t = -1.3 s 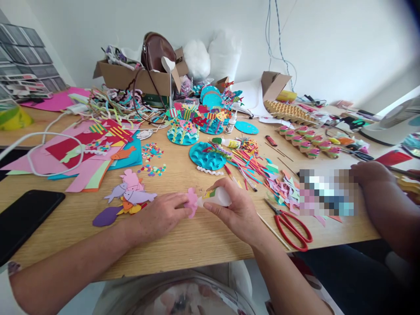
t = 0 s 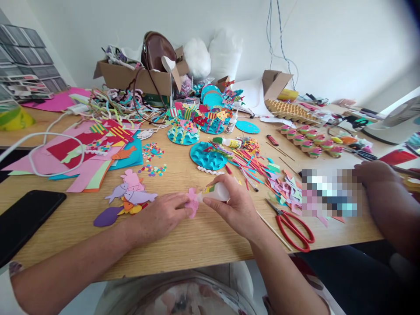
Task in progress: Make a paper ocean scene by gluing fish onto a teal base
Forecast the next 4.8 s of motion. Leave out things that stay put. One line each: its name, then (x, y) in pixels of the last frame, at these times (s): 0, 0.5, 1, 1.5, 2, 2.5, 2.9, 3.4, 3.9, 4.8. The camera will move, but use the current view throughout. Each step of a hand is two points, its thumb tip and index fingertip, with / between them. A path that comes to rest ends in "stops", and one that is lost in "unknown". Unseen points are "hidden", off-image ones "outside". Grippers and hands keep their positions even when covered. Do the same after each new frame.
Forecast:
small white glue bottle: (216, 192) (219, 194) (218, 194) (215, 194) (219, 196) (229, 188) (230, 186) (195, 189) (168, 156) (231, 137)
left hand: (189, 214)/(193, 213) (188, 214)/(193, 214) (188, 214)/(193, 214) (190, 213)/(194, 213) (190, 214)/(193, 213) (187, 212)/(190, 214) (186, 207)/(195, 204) (204, 199)/(203, 187) (177, 164)/(176, 156) (201, 181)/(209, 157)
right hand: (204, 199)/(212, 193) (206, 199)/(213, 192) (206, 200)/(214, 193) (205, 200)/(212, 193) (206, 200)/(213, 193) (224, 191)/(231, 182) (238, 183)/(236, 182) (206, 190)/(196, 185) (217, 197)/(215, 189) (228, 138)/(225, 141)

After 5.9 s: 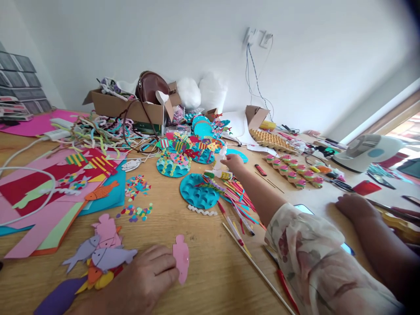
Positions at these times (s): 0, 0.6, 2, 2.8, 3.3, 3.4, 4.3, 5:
white zigzag folded paper strip: (202, 211) (200, 210) (191, 253) (191, 253) (189, 257) stops
left hand: (174, 276)/(181, 283) (161, 262)/(179, 269) (193, 253)/(192, 251) (175, 258)/(186, 264) (170, 263)/(190, 257) (171, 263)/(190, 257) (175, 258)/(187, 258) (177, 258)/(190, 258)
right hand: (221, 161)/(225, 162) (210, 213)/(209, 211) (193, 252)/(193, 256) (198, 253)/(193, 255) (192, 252)/(187, 255) (191, 252)/(187, 256) (191, 250)/(189, 256) (191, 256)/(187, 258)

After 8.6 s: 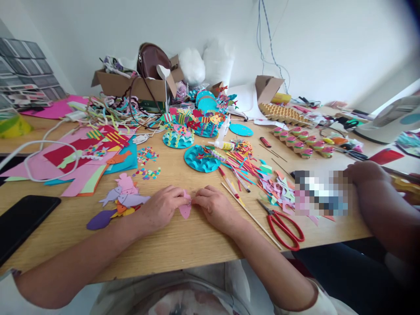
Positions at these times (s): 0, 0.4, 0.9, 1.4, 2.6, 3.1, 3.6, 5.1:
left hand: (179, 202)/(191, 204) (179, 202)/(191, 204) (180, 201)/(191, 204) (181, 202)/(192, 204) (181, 203)/(192, 206) (180, 204)/(193, 206) (178, 202)/(192, 206) (183, 190)/(187, 191)
right hand: (196, 202)/(189, 206) (196, 203)/(188, 205) (196, 203)/(189, 206) (196, 201)/(188, 205) (196, 201)/(190, 207) (197, 202)/(188, 205) (197, 202)/(189, 207) (207, 200)/(197, 196)

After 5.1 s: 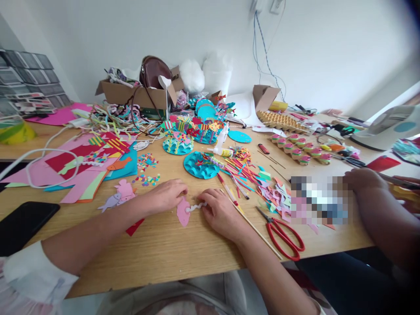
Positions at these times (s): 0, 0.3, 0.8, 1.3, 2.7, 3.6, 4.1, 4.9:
pink paper fish: (184, 212) (184, 212) (183, 211) (184, 212) (181, 202) (185, 204) stops
left hand: (182, 197)/(186, 198) (180, 197)/(184, 199) (184, 197)/(187, 198) (188, 199)/(190, 198) (190, 203)/(188, 185) (192, 206)/(194, 187) (191, 207)/(194, 187) (196, 203)/(194, 186)
right hand: (206, 207)/(196, 203) (206, 207)/(196, 204) (206, 207)/(196, 204) (205, 207)/(197, 209) (202, 204)/(194, 206) (194, 207)/(196, 211) stops

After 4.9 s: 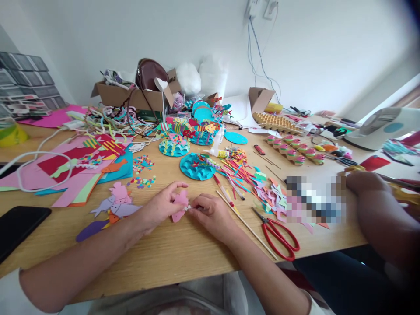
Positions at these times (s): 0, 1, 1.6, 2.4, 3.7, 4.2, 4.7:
pink paper fish: (180, 206) (175, 203) (175, 201) (174, 192) (74, 138) (65, 142) (61, 136)
white zigzag folded paper strip: (188, 207) (189, 207) (187, 204) (191, 195) hidden hidden hidden
left hand: (191, 205)/(189, 187) (188, 202)/(186, 187) (182, 194)/(180, 186) (171, 204)/(174, 201) unknown
right hand: (188, 209)/(191, 214) (191, 210)/(191, 209) (195, 207)/(192, 209) (197, 198)/(199, 202) (91, 146)/(90, 146) (83, 152)/(80, 153) (119, 156)/(114, 158)

